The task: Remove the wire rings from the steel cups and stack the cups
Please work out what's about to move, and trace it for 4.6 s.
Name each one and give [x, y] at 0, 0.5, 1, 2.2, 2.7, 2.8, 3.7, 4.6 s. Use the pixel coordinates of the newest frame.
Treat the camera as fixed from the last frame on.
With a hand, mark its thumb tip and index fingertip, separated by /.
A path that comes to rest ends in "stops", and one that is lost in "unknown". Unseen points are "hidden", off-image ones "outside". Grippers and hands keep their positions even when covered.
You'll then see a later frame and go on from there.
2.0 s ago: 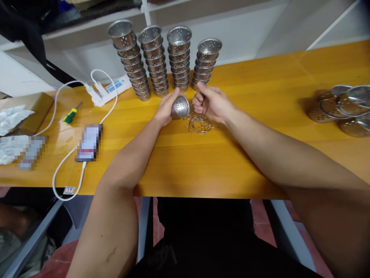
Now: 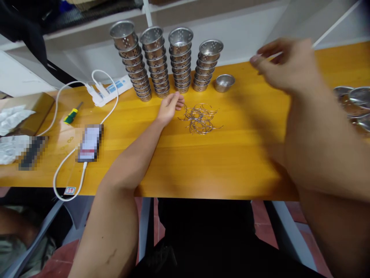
perforated steel cup: [358, 100] [358, 100] [348, 98] [184, 100] [188, 103] [186, 103] [183, 98] [183, 95]
perforated steel cup: [345, 104] [345, 104] [331, 106] [180, 110] [180, 110] [178, 109] [176, 106] [175, 105]
perforated steel cup: [319, 113] [319, 113] [313, 115] [275, 103] stops
thin wire ring: hidden hidden hidden hidden [190, 103] [188, 102] [187, 96] [203, 93]
left hand: [181, 85]/[182, 99] [181, 94]/[183, 100] [182, 97]/[183, 100] [187, 95]/[186, 98] [187, 99]/[187, 101] [185, 96]/[186, 101] [183, 93]/[181, 97] [179, 91]/[177, 95]

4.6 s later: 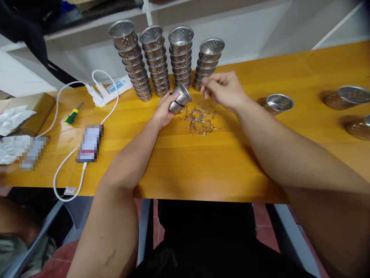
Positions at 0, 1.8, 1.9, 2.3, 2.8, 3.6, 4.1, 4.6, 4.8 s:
perforated steel cup: [183, 95] [230, 77] stops
perforated steel cup: [175, 106] [178, 103] [177, 104] [178, 103] [182, 107] [181, 104] [208, 86] [235, 68] [234, 71]
left hand: [179, 91]/[178, 95] [170, 79]/[179, 92] [171, 80]/[179, 93] [172, 81]/[178, 98] [180, 83]/[183, 99] [171, 79]/[181, 92] [174, 81]/[186, 95] stops
right hand: [197, 78]/[201, 92] [208, 88]/[210, 81] [198, 92]/[201, 83] [176, 118]/[173, 113] [172, 106]/[192, 111] [180, 116]/[180, 97] unknown

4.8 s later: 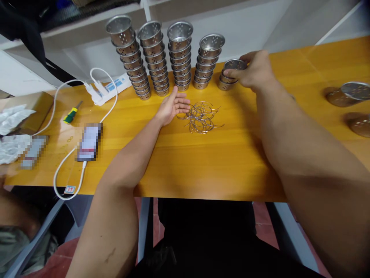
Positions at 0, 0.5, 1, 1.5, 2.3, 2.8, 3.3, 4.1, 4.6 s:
perforated steel cup: [280, 101] [280, 101] [273, 96] [192, 90] [180, 98] [181, 97] [181, 99] [177, 95] [191, 89]
thin wire ring: hidden hidden hidden hidden hidden [182, 100] [184, 97] [196, 95] hidden
left hand: [174, 79]/[186, 93] [176, 80]/[186, 96] [177, 80]/[185, 97] [186, 91]/[186, 92] [174, 80]/[185, 91] [176, 79]/[186, 91] [177, 78]/[184, 91] [168, 76]/[182, 88] [182, 86]/[184, 94]
right hand: [224, 77]/[235, 67] [248, 54]/[254, 52] [242, 102]/[267, 105] [184, 91]/[194, 95] [176, 111]/[185, 108] [178, 102]/[185, 107] [176, 100]/[188, 101] [190, 88]/[197, 95] [183, 98]/[187, 80]

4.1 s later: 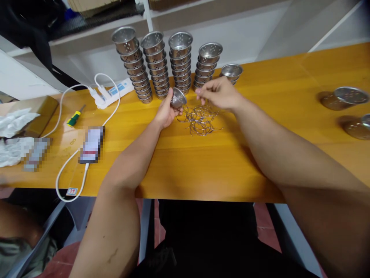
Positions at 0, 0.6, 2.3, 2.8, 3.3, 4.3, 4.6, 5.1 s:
perforated steel cup: [178, 99] [192, 93] [237, 66] stops
perforated steel cup: [360, 127] [360, 127] hidden hidden [351, 76] [184, 103] stops
left hand: [169, 81]/[183, 91] [183, 90]/[185, 97] [186, 88]/[188, 101] [184, 87]/[187, 101] [185, 89]/[186, 101] [185, 101]/[186, 98] [188, 98]/[186, 99] [186, 96]/[187, 99]
right hand: [190, 92]/[198, 99] [184, 102]/[188, 84] unknown

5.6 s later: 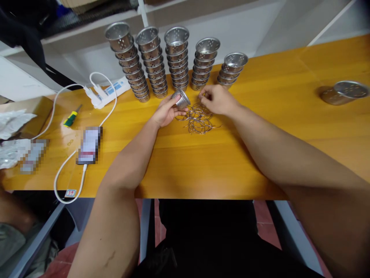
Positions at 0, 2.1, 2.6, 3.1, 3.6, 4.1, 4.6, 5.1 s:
perforated steel cup: [181, 100] [239, 51] stops
perforated steel cup: [346, 93] hidden hidden [273, 64] [178, 98] [180, 100] [181, 102] [181, 97]
thin wire ring: hidden hidden hidden hidden hidden [184, 100] [187, 101] [191, 110]
left hand: [182, 93]/[182, 96] [183, 94]/[185, 99] [184, 95]/[185, 99] [183, 96]/[184, 99] [171, 85]/[184, 94] [183, 92]/[184, 97] [185, 93]/[184, 98] [176, 87]/[181, 96]

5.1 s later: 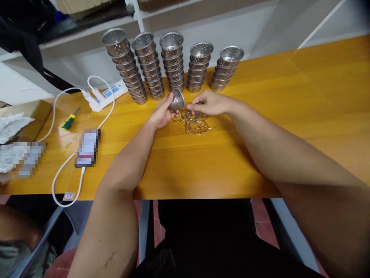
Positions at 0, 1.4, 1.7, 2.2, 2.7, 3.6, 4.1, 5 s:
perforated steel cup: [177, 100] [241, 45] [236, 47] stops
left hand: [173, 90]/[178, 98] [179, 97]/[181, 100] [180, 97]/[181, 101] [179, 99]/[182, 101] [180, 99]/[182, 101] [133, 60]/[112, 56] [124, 57]/[113, 40] unknown
right hand: [181, 111]/[195, 111] [232, 61]/[247, 37] [229, 60]/[242, 37] [221, 55]/[242, 33] unknown

